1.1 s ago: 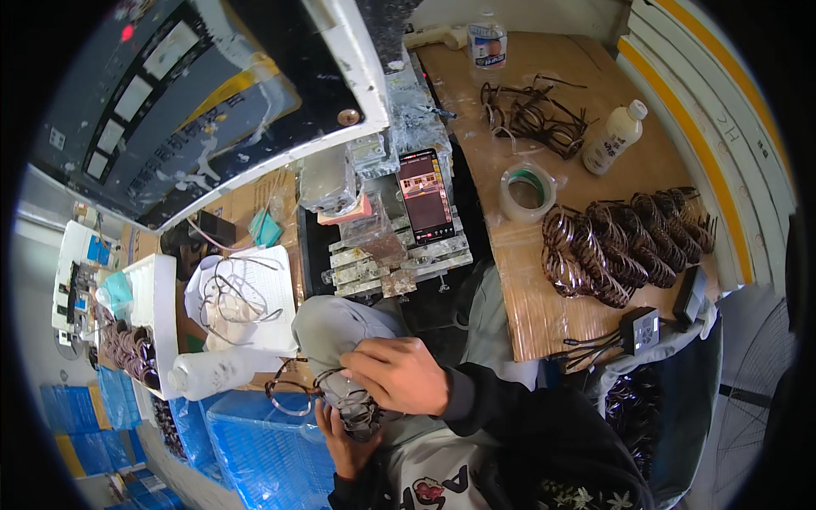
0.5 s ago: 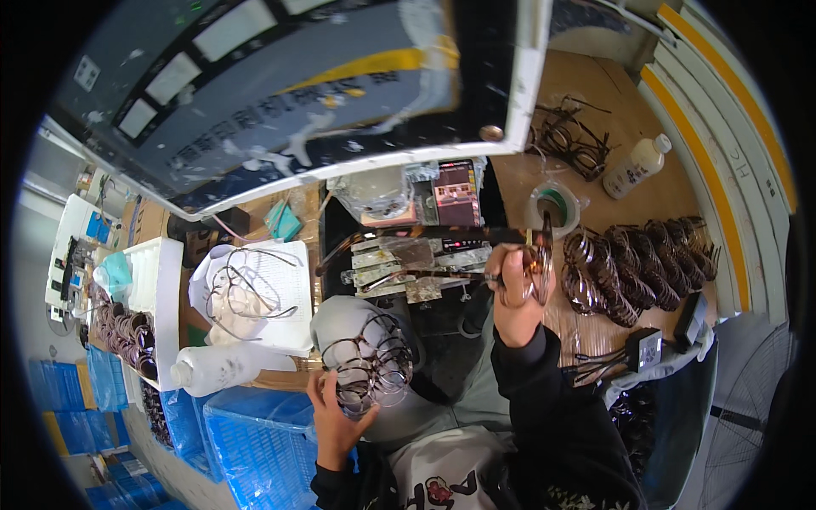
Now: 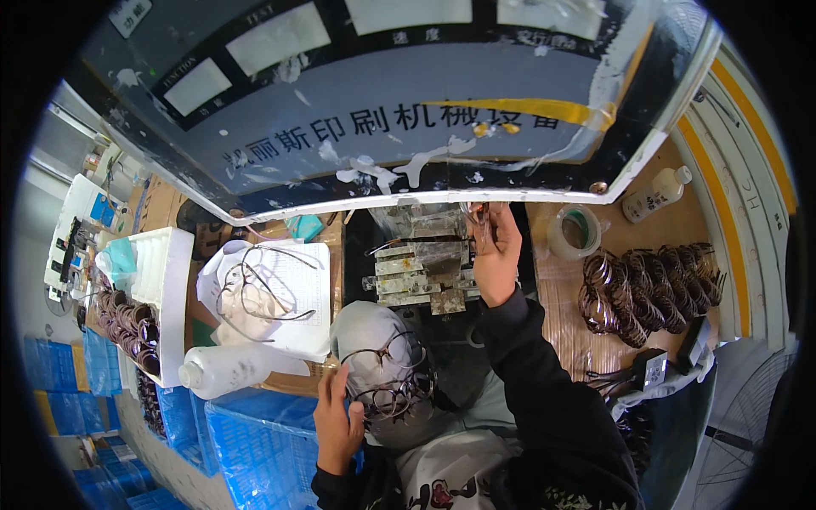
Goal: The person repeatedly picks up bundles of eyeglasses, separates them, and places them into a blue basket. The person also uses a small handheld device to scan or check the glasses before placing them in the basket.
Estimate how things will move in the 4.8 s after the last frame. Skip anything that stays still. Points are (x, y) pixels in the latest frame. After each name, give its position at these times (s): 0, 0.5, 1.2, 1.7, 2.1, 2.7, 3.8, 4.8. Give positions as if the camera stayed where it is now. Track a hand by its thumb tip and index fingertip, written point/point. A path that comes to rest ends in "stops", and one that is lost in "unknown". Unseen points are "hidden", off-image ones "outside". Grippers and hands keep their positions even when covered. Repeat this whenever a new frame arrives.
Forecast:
tortoiseshell eyeglasses: (479, 219) (473, 223) (454, 329) (484, 205) (408, 362) (273, 388) hidden hidden
tortoiseshell eyeglasses: (383, 358) (378, 352) (272, 422) (304, 387) (318, 354) (288, 390) (345, 386) (277, 397)
tortoiseshell eyeglasses: hidden hidden hidden hidden hidden (424, 384) (405, 379) (492, 187)
left hand: (368, 400)/(344, 366) (349, 377)/(330, 351) (282, 417)/(263, 379) (314, 388)/(314, 351) (317, 411)/(340, 322) (297, 387)/(279, 349) (408, 401)/(344, 341) (301, 399)/(268, 357)
right hand: (480, 218)/(475, 202) (487, 225)/(479, 213) (483, 293)/(474, 285) (491, 204)/(483, 209) (451, 318)/(446, 311) (438, 368)/(425, 362) (425, 362)/(420, 354) (493, 204)/(493, 204)

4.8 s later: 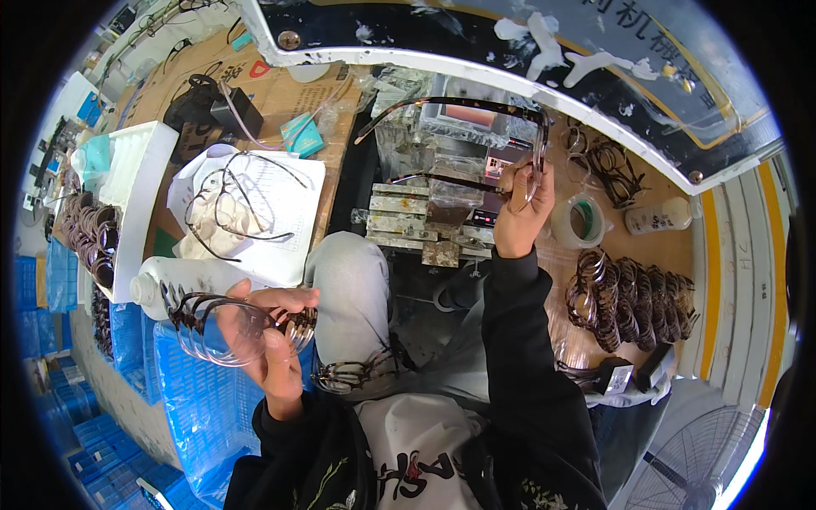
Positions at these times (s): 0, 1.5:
tortoiseshell eyeglasses: (240, 326) (232, 298)
tortoiseshell eyeglasses: (523, 150) (206, 292)
left hand: (271, 333)/(239, 276) (276, 293)/(240, 254)
right hand: (520, 167)/(518, 168) (392, 363)/(385, 351)

